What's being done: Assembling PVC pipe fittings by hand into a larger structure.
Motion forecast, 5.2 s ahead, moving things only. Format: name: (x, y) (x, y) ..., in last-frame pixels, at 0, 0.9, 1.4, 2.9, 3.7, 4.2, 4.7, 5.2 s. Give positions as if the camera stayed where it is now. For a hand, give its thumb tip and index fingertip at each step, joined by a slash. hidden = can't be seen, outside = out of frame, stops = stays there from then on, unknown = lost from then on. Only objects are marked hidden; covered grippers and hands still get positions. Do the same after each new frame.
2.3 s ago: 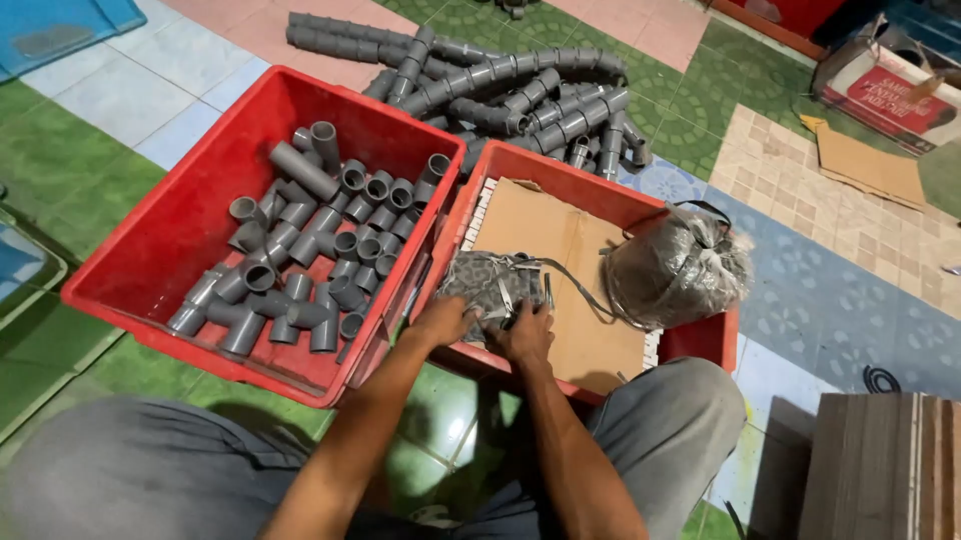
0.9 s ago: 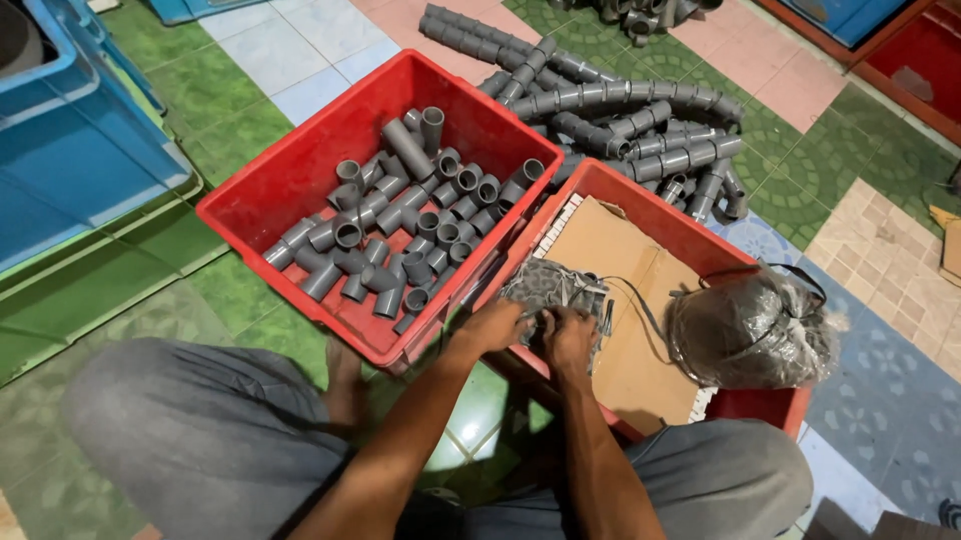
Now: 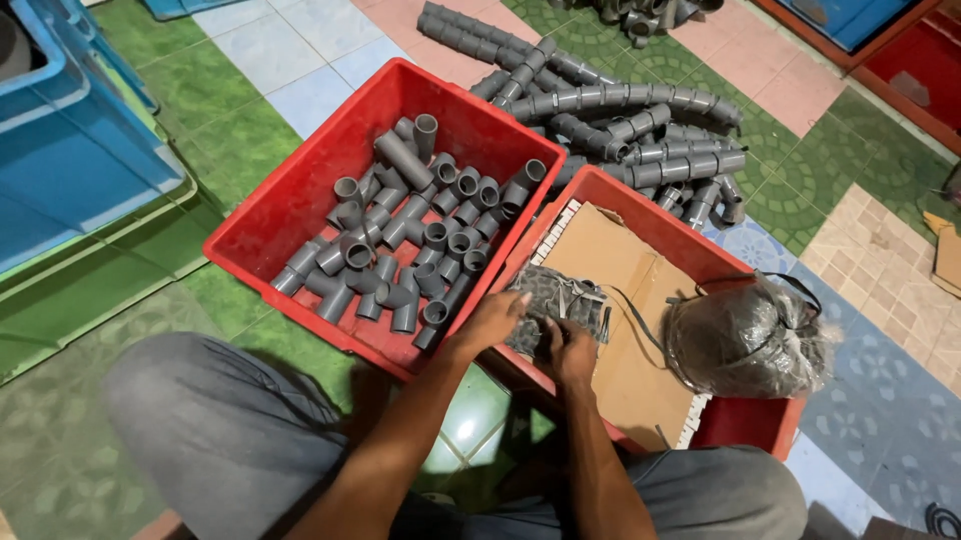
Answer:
gray plastic tying string: (628, 310) (545, 313) (552, 318) (365, 230) (369, 245) (370, 250) (369, 241) (364, 229)
gray PVC tee fitting: (432, 320) (432, 320) (432, 320) (432, 320) (396, 323) (399, 313) (392, 296) (410, 284)
left hand: (523, 303)/(523, 317) (534, 261)/(548, 280) (529, 262)/(536, 284) (397, 298)/(394, 294) (404, 319)/(398, 318) (415, 327)/(407, 321) (403, 325)/(399, 326) (396, 321)/(394, 319)
right hand: (548, 319)/(548, 321) (547, 322)/(540, 327) (537, 322)/(531, 324) (435, 263)/(443, 243) (408, 343)/(422, 329) (405, 334)/(418, 339) (395, 346)/(413, 344) (411, 331)/(416, 321)

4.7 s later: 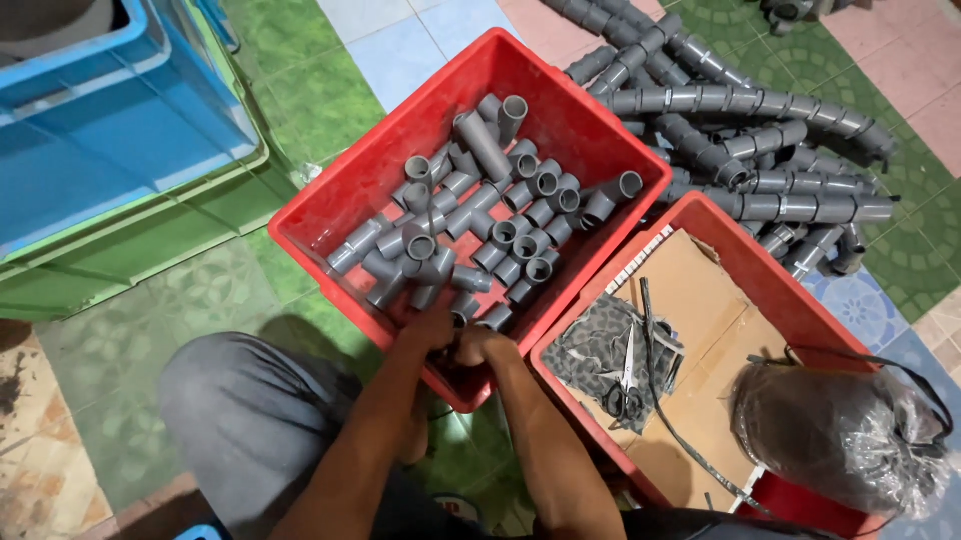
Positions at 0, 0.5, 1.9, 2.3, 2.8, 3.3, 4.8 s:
gray plastic tying string: (432, 233) (430, 221) (429, 242) (427, 227) (424, 238) (429, 238) (646, 352)
gray PVC tee fitting: (455, 326) (475, 305) (473, 311) (456, 299) (453, 316) (474, 305) (622, 369)
left hand: (453, 326)/(449, 324) (447, 322)/(445, 318) (443, 332)/(442, 333) (431, 296)/(431, 299) (441, 323)/(440, 307) (461, 332)/(459, 304) (592, 378)/(602, 342)
right hand: (445, 359)/(462, 355) (462, 342)/(468, 328) (470, 363)/(462, 334) (466, 331)/(475, 279) (466, 340)/(462, 294) (470, 308)/(490, 296) (640, 380)/(646, 369)

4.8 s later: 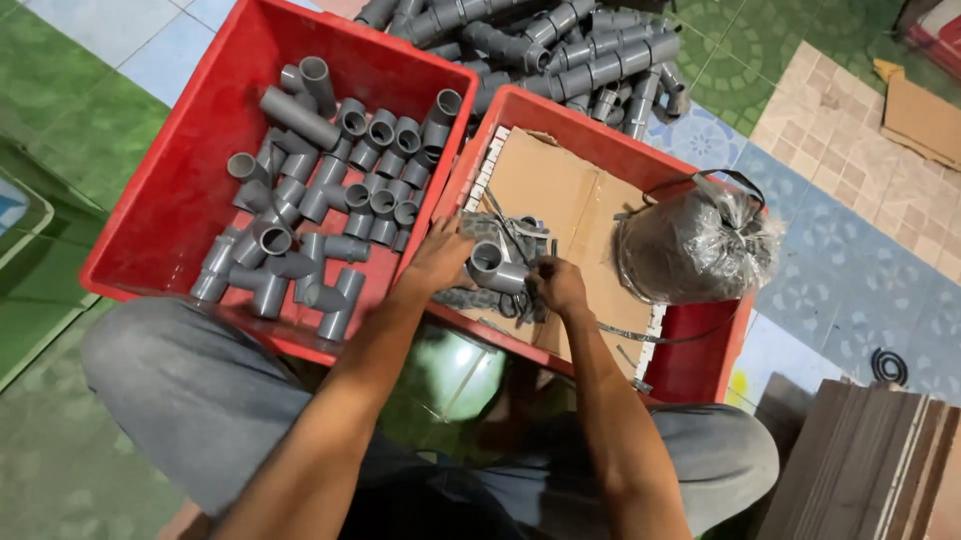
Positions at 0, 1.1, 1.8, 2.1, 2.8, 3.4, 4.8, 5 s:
gray plastic tying string: (518, 247) (579, 282) (567, 286) (563, 294) (566, 290) (496, 234) (452, 260) (449, 268)
gray PVC tee fitting: (495, 270) (496, 243) (513, 253) (519, 256) (514, 273) (517, 288) (476, 333) (474, 349)
left hand: (475, 290)/(471, 255) (481, 267)/(477, 228) (497, 277)/(498, 236) (503, 282)/(502, 244) (476, 292)/(479, 257) (473, 219)/(474, 219) (485, 180)/(491, 181) (485, 177)/(490, 178)
right hand: (528, 275)/(531, 264) (611, 309)/(612, 300) (578, 293)/(576, 282) (575, 325)/(573, 287) (528, 307)/(542, 280) (533, 323)/(532, 313) (484, 336)/(489, 313) (477, 339)/(480, 273)

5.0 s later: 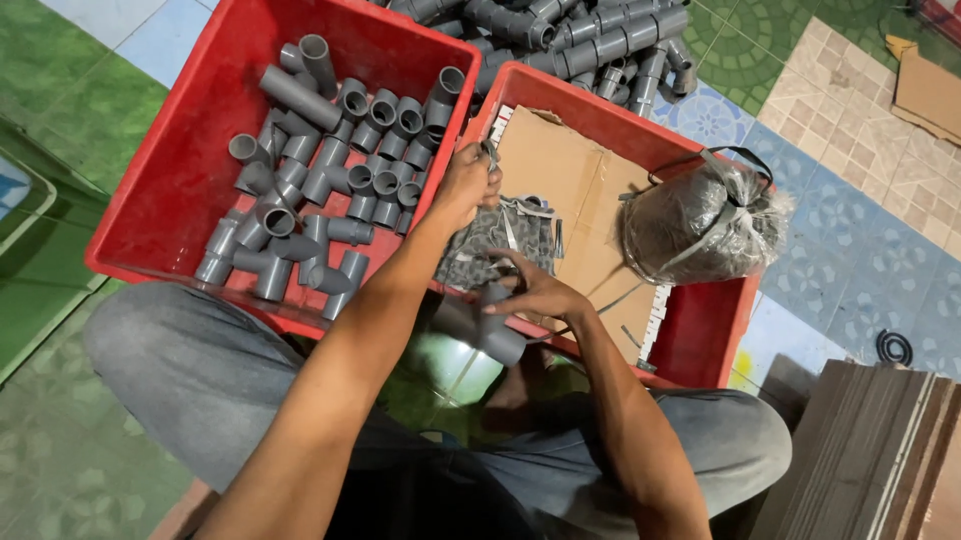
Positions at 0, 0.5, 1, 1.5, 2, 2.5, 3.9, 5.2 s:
gray plastic tying string: (455, 247) (450, 257) (455, 252) (461, 244) (474, 232) (511, 245) (495, 267) (479, 257)
gray PVC tee fitting: (482, 326) (474, 331) (448, 320) (458, 330) (452, 320) (456, 321) (487, 339) (488, 357)
left hand: (492, 155)/(496, 155) (481, 156)/(489, 159) (483, 156)/(490, 157) (477, 154)/(482, 155) (474, 149)/(482, 151) (474, 273)/(476, 284) (492, 288)/(490, 271) (497, 184)/(490, 202)
right hand: (485, 315)/(487, 251) (476, 347)/(459, 298) (460, 349)/(455, 286) (464, 349)/(445, 270) (466, 275)/(461, 254) (521, 208)/(521, 205) (510, 211)/(515, 240) (466, 325)/(468, 321)

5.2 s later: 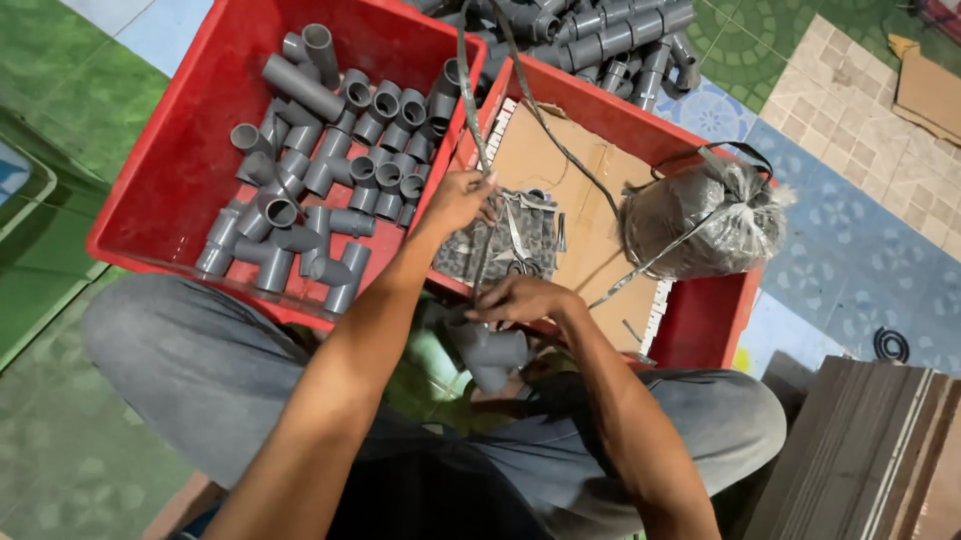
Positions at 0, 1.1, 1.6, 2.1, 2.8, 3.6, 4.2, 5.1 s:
gray plastic tying string: (482, 247) (450, 246) (498, 277) (511, 249) (484, 266) (474, 267) (370, 234) (304, 207)
gray PVC tee fitting: (490, 348) hidden (415, 346) stops
left hand: (500, 174)/(493, 193) (499, 127)/(502, 137) (495, 181)/(490, 187) (503, 199)/(498, 205) (489, 200)/(489, 208) (468, 213)/(464, 202) (334, 245)/(332, 244) (353, 264)/(344, 271)
right hand: (469, 315)/(471, 311) (441, 385)/(436, 380) (537, 203)/(510, 212) (494, 274)/(517, 296) (479, 277)/(477, 291) (465, 307)/(478, 312) (366, 229)/(357, 218) (357, 263)/(358, 256)

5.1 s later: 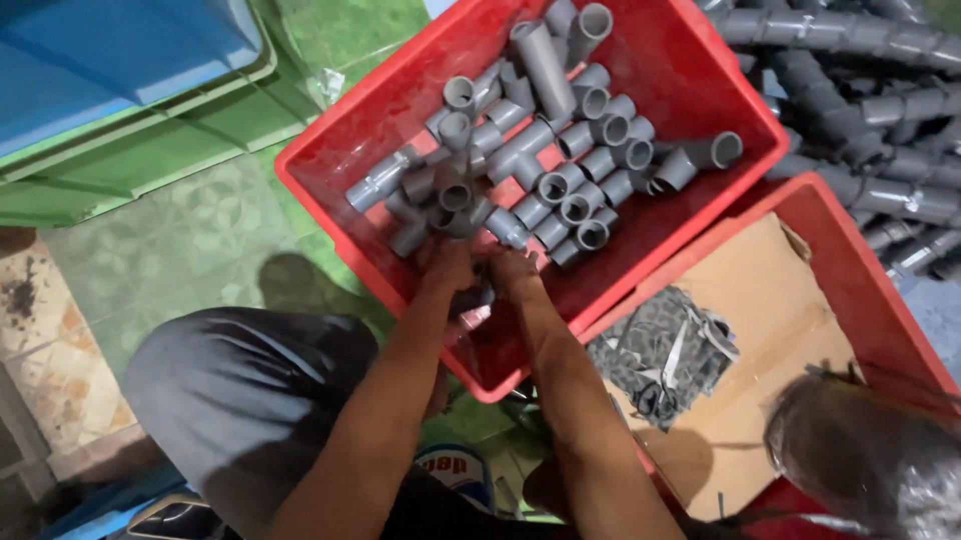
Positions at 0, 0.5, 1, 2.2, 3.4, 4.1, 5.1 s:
gray plastic tying string: (468, 187) (521, 408) (573, 401) (674, 373) (591, 425) (575, 405) (612, 299)
gray PVC tee fitting: (475, 287) (545, 255) (638, 326) (674, 372) (659, 353) (640, 333) (612, 400)
left hand: (481, 265)/(467, 262) (545, 279)/(539, 230) (617, 334)/(632, 278) (639, 363)/(659, 311) (613, 353)/(649, 288) (563, 291)/(582, 269) (648, 232)/(643, 233)
right hand: (493, 280)/(494, 268) (539, 289)/(552, 259) (642, 329)/(655, 294) (683, 331)/(683, 327) (617, 370)/(652, 322) (616, 367)/(653, 323) (630, 382)/(629, 338)

